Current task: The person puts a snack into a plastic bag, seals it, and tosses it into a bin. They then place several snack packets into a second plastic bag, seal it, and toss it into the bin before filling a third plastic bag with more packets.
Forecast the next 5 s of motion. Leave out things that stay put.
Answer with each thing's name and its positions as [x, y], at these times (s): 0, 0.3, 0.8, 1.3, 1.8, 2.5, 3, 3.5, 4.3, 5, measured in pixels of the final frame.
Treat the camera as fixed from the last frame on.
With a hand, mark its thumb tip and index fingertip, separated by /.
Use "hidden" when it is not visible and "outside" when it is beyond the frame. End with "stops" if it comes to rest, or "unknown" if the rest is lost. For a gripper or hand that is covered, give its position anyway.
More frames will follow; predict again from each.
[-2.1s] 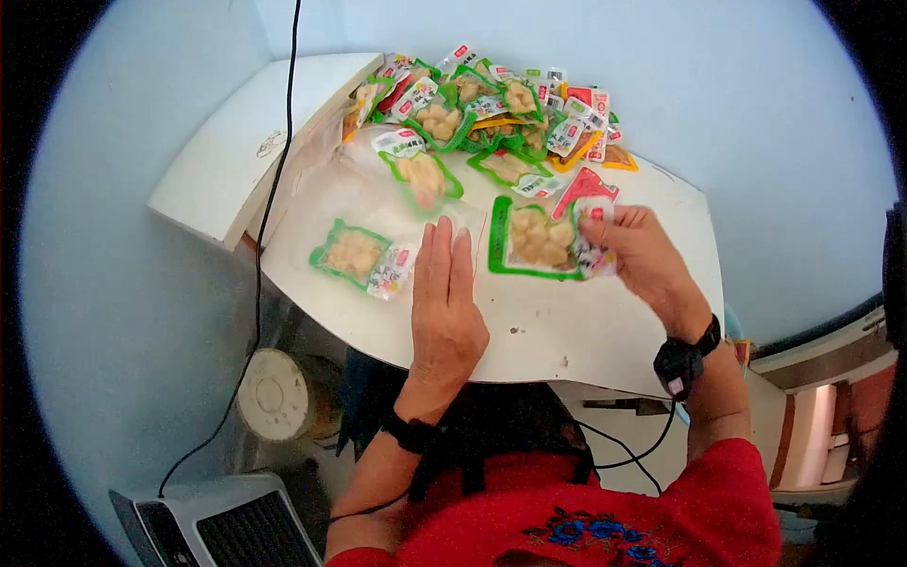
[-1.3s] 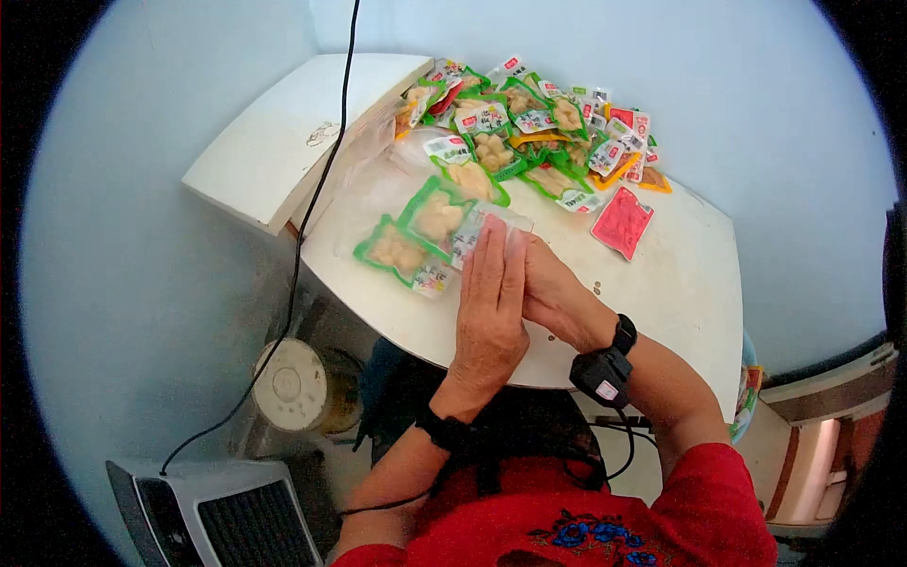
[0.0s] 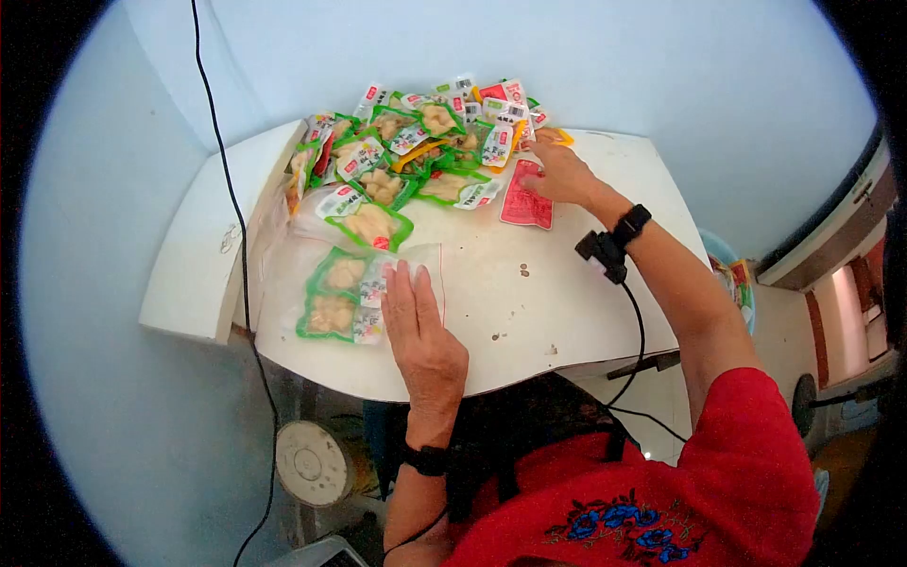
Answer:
clear zip bag with red seal line: [361, 291] [362, 291] [351, 301] [345, 308] [336, 310] [341, 302] [348, 301] stops
red snack packet: [527, 196] [533, 207] [527, 254] [400, 294] [347, 305] [337, 315] stops
green snack packet with pale slices: [364, 218] [364, 218] [364, 218] [364, 218] [364, 218] [364, 218] [364, 218] [369, 215] [491, 270] [498, 251]
left hand: [428, 326]/[420, 268] [428, 325]/[433, 275] [424, 326]/[411, 270] [433, 315]/[409, 267] [428, 325]/[398, 269] [441, 327]/[408, 273] [425, 322]/[423, 278] stops
right hand: [522, 184]/[532, 155] [528, 205]/[541, 165] [556, 210]/[547, 215] [449, 273]/[431, 275] [392, 281]/[384, 286] [393, 330]/[381, 319] [410, 219]/[422, 223] [386, 234]/[403, 215] [461, 211]/[476, 190] [532, 244]/[534, 234]

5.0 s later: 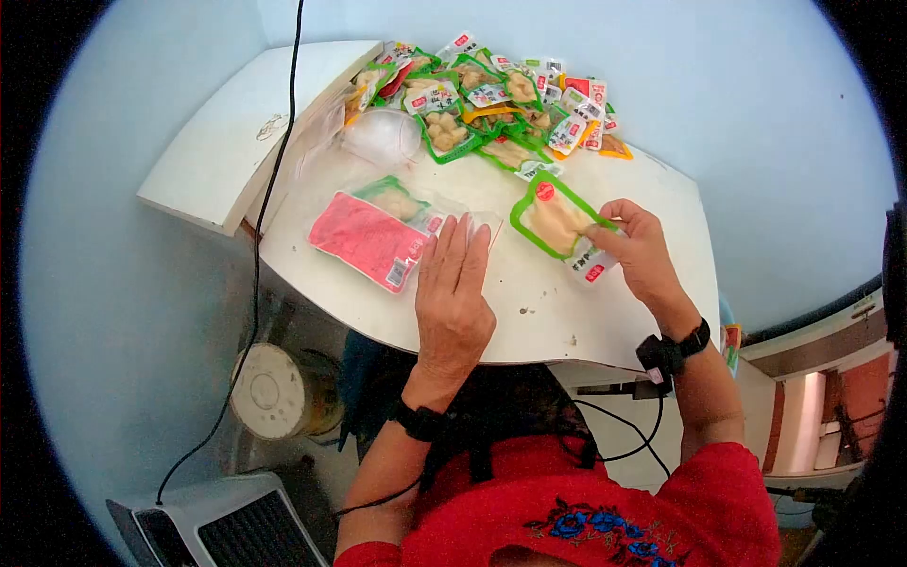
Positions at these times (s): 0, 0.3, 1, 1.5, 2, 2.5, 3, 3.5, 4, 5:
clear zip bag with red seal line: [401, 231] [400, 230] [398, 225] [398, 222] [397, 222] [405, 226] [416, 238] [415, 235] [417, 233] [445, 236]
red snack packet: [368, 241] [368, 241] [368, 241] [368, 241] [368, 241] [365, 244] [378, 255] [378, 256] [360, 253] [402, 256]
green snack packet with pale slices: [567, 227] [539, 263] [431, 216] [405, 204] [406, 197] [414, 199] [420, 213] [415, 211] [413, 205] [431, 205]
left hand: [463, 281]/[482, 226] [466, 277]/[488, 223] [476, 271]/[496, 220] [485, 274]/[505, 227] [472, 263]/[476, 225] [479, 267]/[480, 238] [499, 287]/[513, 265] [495, 282]/[510, 259] [471, 264]/[450, 221] [492, 298]/[494, 259]
right hand: [589, 234]/[593, 225] [568, 261]/[560, 246] [485, 228]/[464, 212] [477, 226]/[448, 218] [457, 213]/[441, 209] [469, 214]/[471, 201] [487, 228]/[473, 221] [477, 212]/[461, 218] [462, 215]/[448, 212] [542, 209]/[531, 175]

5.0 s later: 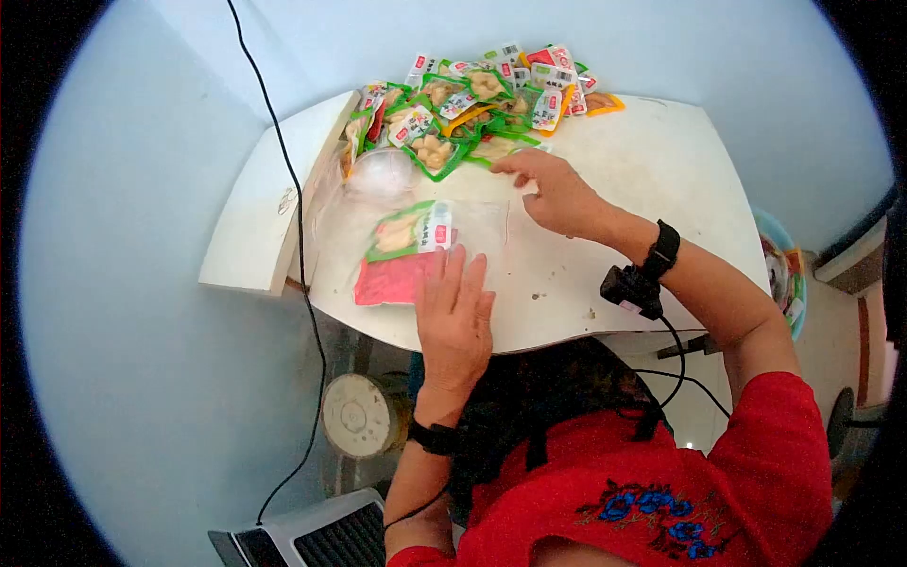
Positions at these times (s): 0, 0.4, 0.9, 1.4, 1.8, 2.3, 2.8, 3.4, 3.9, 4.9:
clear zip bag with red seal line: [428, 252] [395, 221] [490, 192] [508, 138] [525, 144] [516, 157] [515, 161] [509, 197] [488, 248] [521, 219]
green snack packet with round pieces: hidden hidden [511, 256] [531, 187] [532, 192] [526, 206] [520, 208] hidden hidden [501, 257]
green snack packet with round pieces: hidden hidden [550, 258] [554, 210] [558, 208] [554, 218] [557, 211] hidden hidden [534, 215]
red snack packet: [397, 279] [430, 264] [487, 240] [490, 189] [496, 186] [490, 198] [495, 189] [484, 244] [477, 269] hidden
green snack packet with pale slices: [408, 231] [457, 226] [539, 220] [542, 169] [546, 169] [539, 179] [541, 174] [530, 222] hidden hidden
left hand: [487, 294]/[478, 259] [325, 213]/[369, 200] [318, 196]/[361, 174] [358, 118]/[354, 113] [472, 118]/[461, 111] [409, 151]/[398, 148] [449, 136]/[438, 112] [467, 178]/[458, 181] [481, 211]/[481, 210] [469, 250]/[467, 229]
right hand: [523, 196]/[501, 169] [474, 173]/[470, 170] [521, 109]/[523, 112] [535, 92]/[536, 101] [538, 89]/[541, 95] [531, 100]/[541, 103] [527, 102]/[543, 111] [547, 263]/[498, 210] [547, 269]/[521, 236] [549, 211]/[536, 206]

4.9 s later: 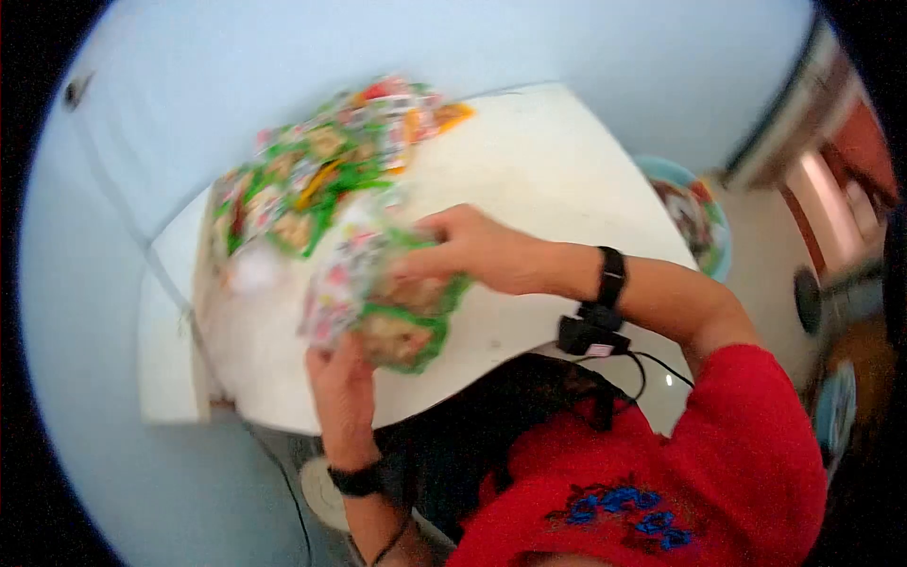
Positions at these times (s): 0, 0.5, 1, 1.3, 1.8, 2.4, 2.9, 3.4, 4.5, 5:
clear zip bag with red seal line: [383, 283] [477, 254] [620, 225] [718, 180] [694, 218] [666, 219] [655, 220] hidden hidden hidden
green snack packet with round pieces: [377, 329] [465, 305] [604, 256] [703, 196] hidden hidden hidden hidden hidden hidden
green snack packet with round pieces: [400, 269] [488, 228] [632, 199] [734, 163] [692, 208] [667, 219] hidden hidden hidden hidden
clear zip bag with red seal line: hidden hidden hidden hidden hidden hidden hidden hidden [259, 345] [269, 266]
left hand: [346, 331]/[341, 306] [403, 295]/[419, 263] [576, 245]/[556, 224] [584, 261]/[556, 232] [481, 286]/[486, 283] [480, 288]/[485, 290] [486, 293]/[489, 290] [463, 308]/[467, 297] [268, 379]/[275, 378] [244, 375]/[251, 357]
right hand: [398, 275]/[391, 267] [514, 307]/[491, 233] [647, 251]/[622, 203] [733, 207]/[723, 167] [712, 226]/[700, 208] [685, 231]/[685, 220] [674, 232]/[678, 227] [697, 158]/[698, 138] [301, 334]/[288, 329] [316, 187]/[309, 195]

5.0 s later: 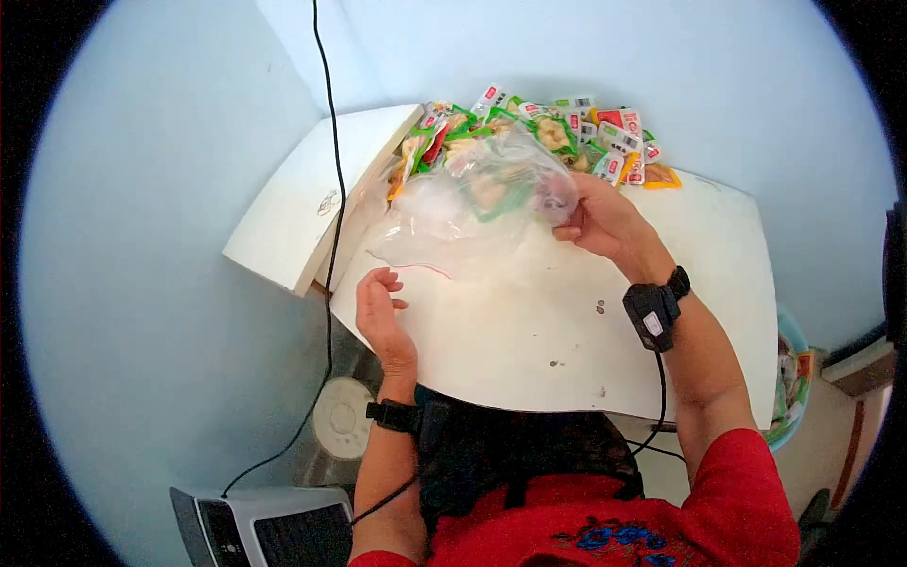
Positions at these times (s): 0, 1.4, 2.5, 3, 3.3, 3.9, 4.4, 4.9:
clear zip bag with red seal line: [468, 213] [474, 275] [406, 265] [449, 267] [450, 265] [452, 274] [437, 267] [434, 265]
left hand: [376, 284]/[390, 272] [413, 307]/[421, 314] [406, 313]/[389, 317] [516, 283]/[495, 282] [507, 282]/[497, 284] [463, 264]/[457, 267] [466, 266]/[459, 261] [487, 297]/[489, 266]
right hand: [549, 176]/[540, 179] [550, 163]/[545, 182] [523, 224]/[529, 242] [512, 233]/[523, 253] [512, 232]/[520, 248] [507, 270]/[522, 260] [499, 269]/[475, 256] [502, 268]/[465, 236]

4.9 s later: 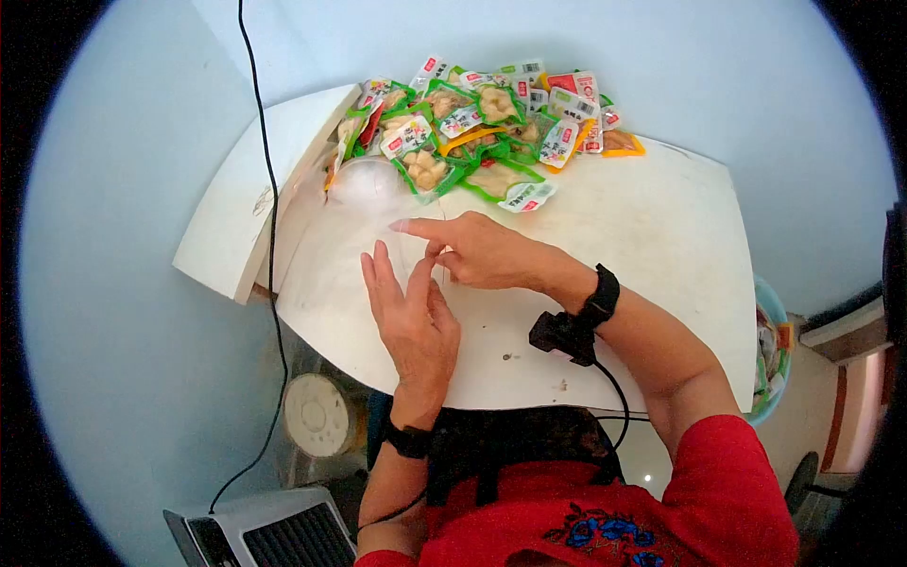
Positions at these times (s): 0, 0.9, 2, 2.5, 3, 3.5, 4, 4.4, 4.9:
clear zip bag with red seal line: [366, 262] [351, 263] [342, 273] [335, 282] [336, 278] [342, 280] [353, 272] stops
green snack packet with round pieces: [419, 159] [408, 163] [473, 242] [457, 285] [375, 266] [350, 284] stops
left hand: [426, 291]/[424, 258] [414, 308]/[404, 251] [419, 304]/[392, 252] [416, 309]/[373, 250] [434, 311]/[402, 250] [434, 310]/[402, 249] [432, 312]/[406, 249] stops
right hand: [441, 258]/[398, 226] [433, 160]/[420, 140] [517, 244]/[504, 218] [503, 293]/[488, 248] [415, 265]/[402, 251] [390, 262]/[391, 269] [402, 275]/[400, 273] [496, 173]/[498, 166] [497, 93]/[476, 56]

